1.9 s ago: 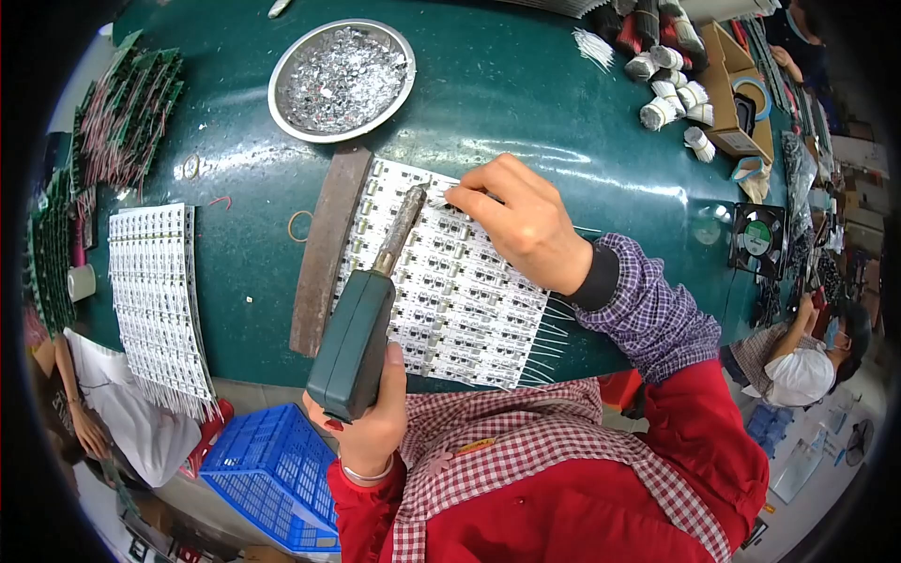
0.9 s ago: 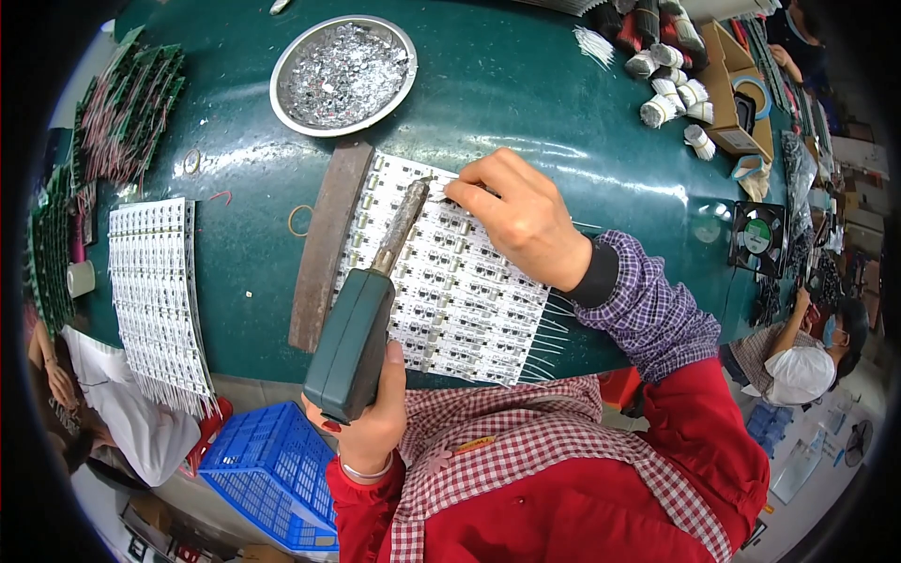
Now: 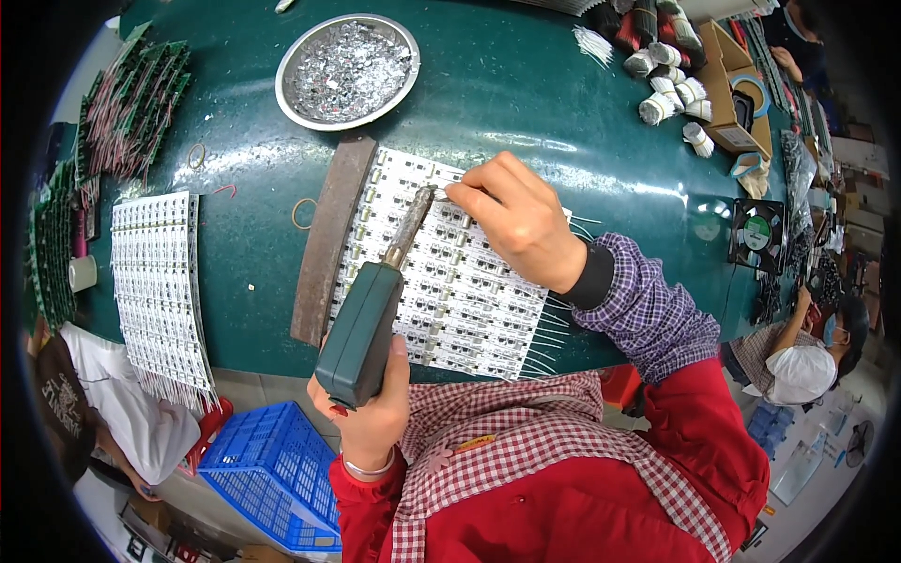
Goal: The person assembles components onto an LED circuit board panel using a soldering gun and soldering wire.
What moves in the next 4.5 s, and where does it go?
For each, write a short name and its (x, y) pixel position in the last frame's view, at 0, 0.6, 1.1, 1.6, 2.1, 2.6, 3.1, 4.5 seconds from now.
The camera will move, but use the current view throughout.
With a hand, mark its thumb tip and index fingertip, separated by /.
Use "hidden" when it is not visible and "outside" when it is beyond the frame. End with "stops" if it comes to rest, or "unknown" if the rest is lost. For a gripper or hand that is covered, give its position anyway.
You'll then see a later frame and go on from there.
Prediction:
green soldering gun: (363, 321) (358, 323) (363, 318) (369, 315) (337, 340) (339, 340) (354, 333) (350, 342)
left hand: (396, 341)/(374, 329) (393, 343)/(370, 326) (397, 343)/(376, 329) (395, 340)/(376, 326) (386, 355)/(357, 334) (371, 358)/(344, 331) (391, 351)/(368, 337) (388, 360)/(363, 341)

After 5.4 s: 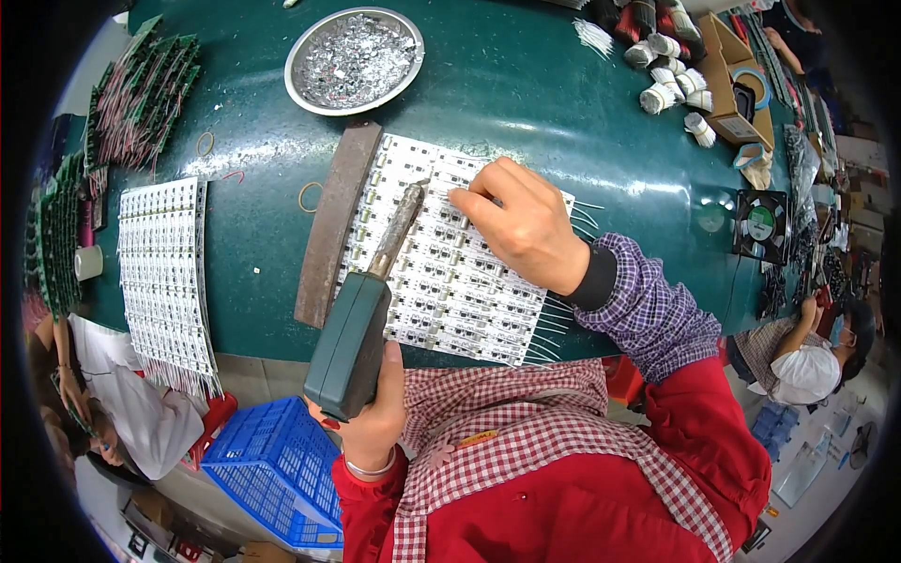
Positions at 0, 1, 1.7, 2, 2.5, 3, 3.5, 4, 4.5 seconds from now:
left hand: (390, 347)/(366, 330) (393, 344)/(373, 330) (387, 352)/(365, 335) (387, 357)/(360, 338) (392, 353)/(369, 341) (396, 357)/(378, 346) (387, 360)/(363, 347) (388, 360)/(368, 351) (392, 358)/(371, 349)
right hand: (479, 211)/(464, 198) (476, 215)/(458, 200) (477, 215)/(462, 200) (492, 228)/(473, 215) (472, 223)/(455, 211) (471, 220)/(455, 211) (487, 230)/(467, 217) (468, 232)/(452, 219) (467, 232)/(455, 219)

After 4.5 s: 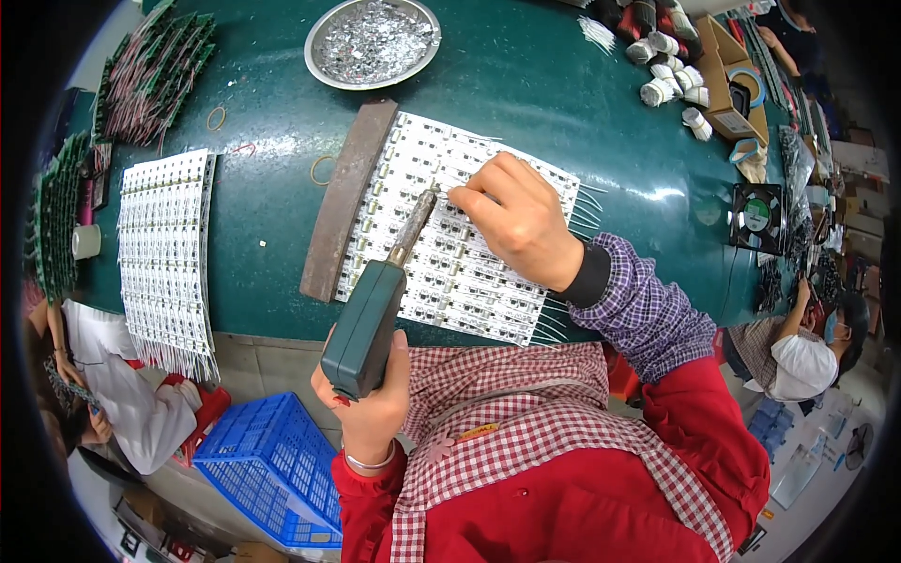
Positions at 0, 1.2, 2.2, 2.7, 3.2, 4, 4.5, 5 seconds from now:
green soldering gun: (367, 317) (365, 327) (359, 340) (363, 340) (289, 354) (277, 343) (274, 325) (252, 318)
white LED circuit board panel: (456, 228) (456, 228) (456, 228) (456, 228) (456, 228) (461, 225) (468, 229) (476, 234)
left hand: (399, 337)/(378, 326) (397, 344)/(375, 332) (392, 353)/(371, 338) (392, 357)/(372, 340) (343, 362)/(295, 327) (335, 348)/(286, 314) (330, 333)/(308, 303) (302, 323)/(287, 296)
right hand: (476, 211)/(465, 197) (473, 217)/(457, 207) (465, 221)/(456, 211) (462, 218)/(453, 210) (459, 226)/(449, 212) (465, 303)/(452, 288) (485, 309)/(468, 293) (495, 317)/(478, 301)

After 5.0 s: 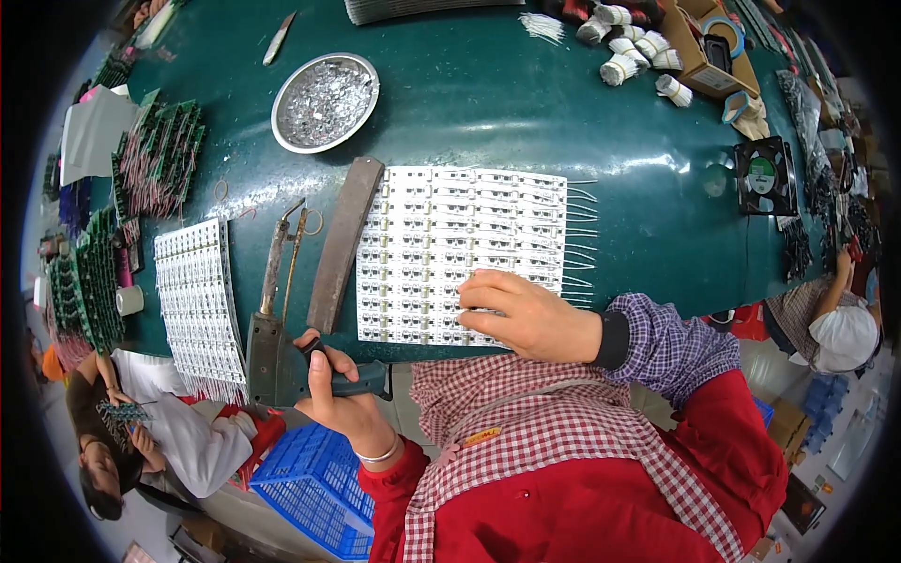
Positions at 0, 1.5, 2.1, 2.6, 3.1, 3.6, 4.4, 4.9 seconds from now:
green soldering gun: (273, 355) (292, 354) (322, 354) (375, 383) (386, 378) (307, 473) (384, 376) (374, 385)
small bunch of short white wires: hidden (534, 30) (447, 218) (442, 255) stops
left hand: (314, 355)/(301, 334) (332, 357)/(310, 335) (365, 375)/(343, 340) (402, 390)/(379, 372) (413, 386)/(394, 373) (345, 444)/(305, 428) (413, 382)/(397, 373) (404, 392)/(382, 373)
right hand: (488, 330)/(467, 319) (550, 40)/(544, 35) (473, 226)/(461, 217) (469, 259)/(457, 252) stops

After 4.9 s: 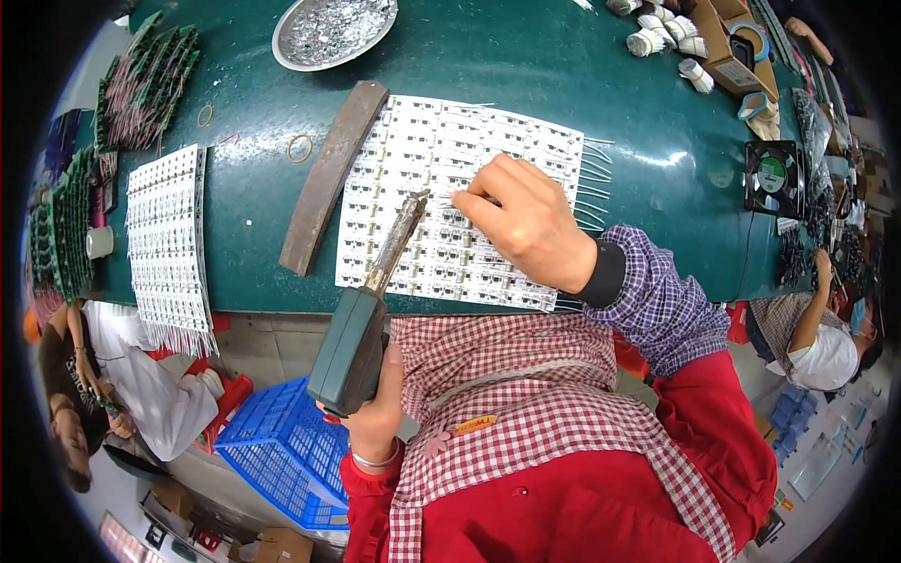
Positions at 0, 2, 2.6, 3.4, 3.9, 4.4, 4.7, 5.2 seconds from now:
green soldering gun: (352, 339) (368, 336) (360, 350) (372, 347) (380, 344) (365, 357) (359, 358) (370, 354)
small bunch of short white wires: (446, 200) (447, 206) (451, 206) (442, 215) (443, 213) (443, 212) (456, 224) (442, 220)
left hand: (384, 350)/(362, 326) (401, 347)/(377, 328) (391, 358)/(366, 335) (402, 356)/(382, 340) (404, 358)/(390, 347) (403, 367)/(376, 343) (399, 370)/(370, 345) (403, 363)/(383, 348)
right hand: (476, 212)/(466, 199) (480, 222)/(464, 204) (488, 224)/(469, 206) (475, 227)/(459, 211) (474, 226)/(458, 209) (475, 228)/(459, 209) (491, 245)/(472, 224) (475, 236)/(458, 221)

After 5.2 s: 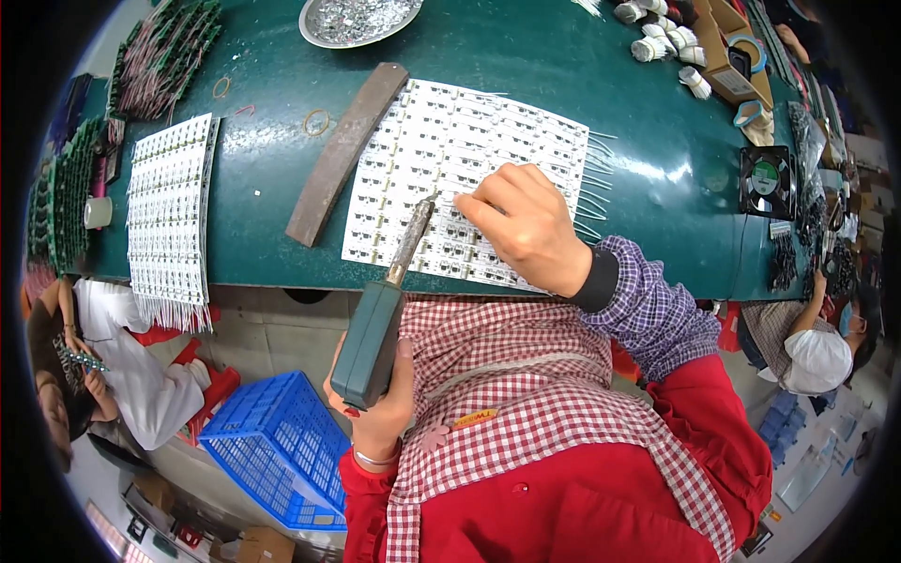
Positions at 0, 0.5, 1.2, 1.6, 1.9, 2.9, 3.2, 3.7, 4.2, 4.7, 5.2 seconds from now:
green soldering gun: (370, 334) (376, 330) (363, 341) (371, 342) (378, 337) (370, 348) (375, 344) (367, 354) (367, 356) (376, 353) (367, 362)
small bunch of short white wires: (450, 201) (449, 201) (459, 210) (444, 209) (446, 208) (446, 216) (445, 217) (443, 218) (445, 225) stops
left hand: (403, 344)/(384, 328) (404, 342)/(389, 328) (397, 350)/(378, 335) (401, 352)/(384, 337) (403, 349)/(392, 337) (401, 360)/(385, 345) (403, 359)/(388, 344) (399, 362)/(384, 348) (398, 366)/(380, 350) (399, 365)/(387, 351) (401, 371)/(377, 348)
right hand: (482, 219)/(466, 203) (480, 217)/(467, 202) (497, 228)/(475, 210) (481, 223)/(461, 208) (479, 222)/(461, 209) (479, 234)/(466, 217) (476, 231)/(459, 215) (478, 231)/(458, 217) (476, 234)/(461, 222) stops

